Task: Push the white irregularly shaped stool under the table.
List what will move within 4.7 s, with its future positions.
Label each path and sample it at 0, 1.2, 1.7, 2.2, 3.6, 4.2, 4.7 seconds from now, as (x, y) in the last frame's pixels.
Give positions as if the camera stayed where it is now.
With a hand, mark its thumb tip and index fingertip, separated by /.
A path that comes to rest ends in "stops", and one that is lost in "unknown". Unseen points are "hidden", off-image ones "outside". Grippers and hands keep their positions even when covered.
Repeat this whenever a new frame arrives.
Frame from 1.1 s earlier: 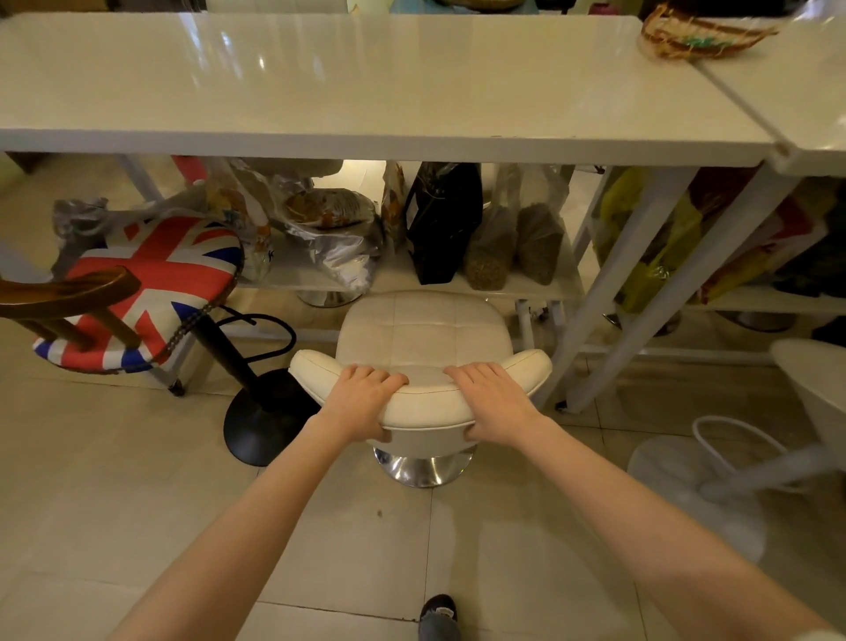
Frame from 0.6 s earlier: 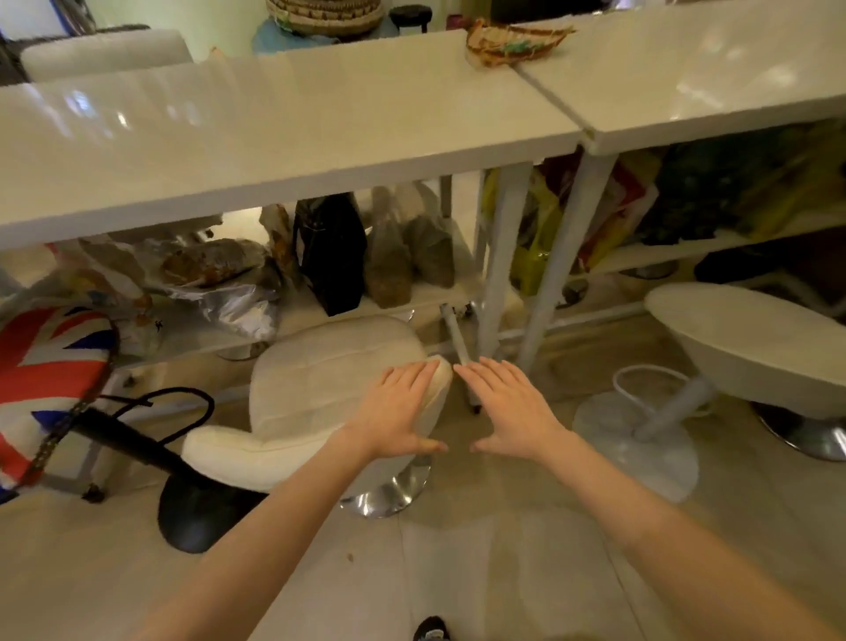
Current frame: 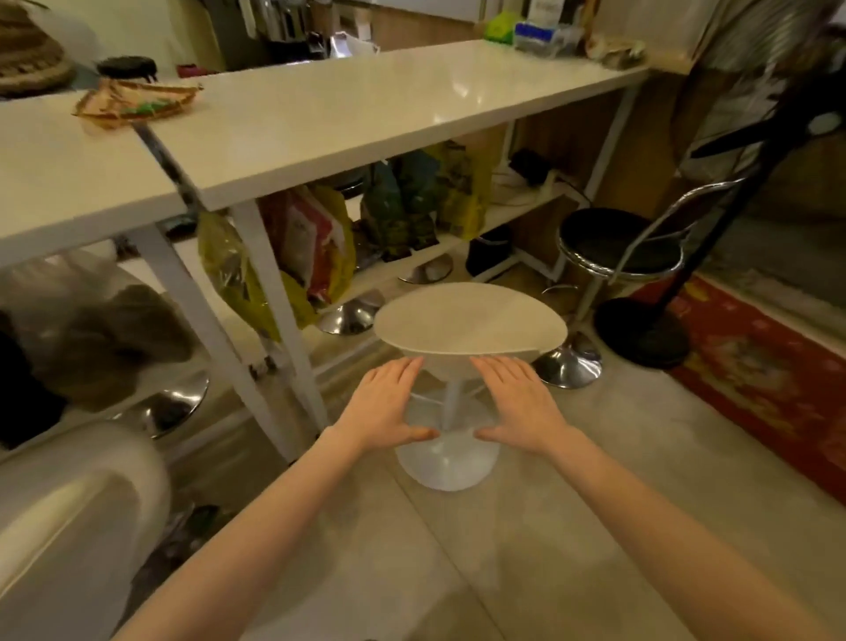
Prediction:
white irregularly shaped stool: (465, 341) (472, 333) (473, 335) (467, 331) (441, 292) (447, 286) (450, 281)
left hand: (442, 428)/(422, 347) (535, 361)/(518, 356) (519, 361)/(514, 370) (499, 381)/(499, 370) (466, 316)/(470, 320) (493, 314)/(493, 313) (496, 304)/(495, 306)
right hand: (470, 431)/(473, 350) (553, 361)/(540, 347) (545, 354)/(540, 358) (533, 353)/(519, 353) (495, 306)/(484, 308) (502, 293)/(492, 298) (513, 289)/(495, 281)

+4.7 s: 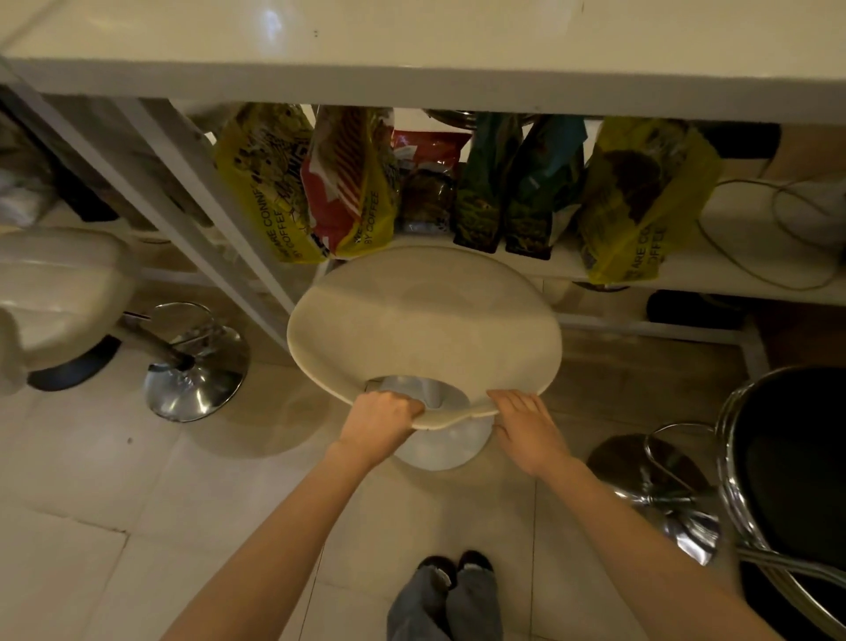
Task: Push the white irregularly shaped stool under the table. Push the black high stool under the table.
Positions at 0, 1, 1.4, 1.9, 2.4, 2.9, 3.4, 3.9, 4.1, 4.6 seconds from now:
white irregularly shaped stool: (424, 337) (470, 356) stops
black high stool with chrome backrest: (793, 482) (793, 482) (793, 482) (793, 482) (802, 490) (795, 478) (780, 473) (745, 408) (730, 383) (719, 349)
left hand: (412, 427)/(406, 429) outside outside outside outside outside outside outside outside outside
right hand: (496, 420)/(490, 384) outside unknown

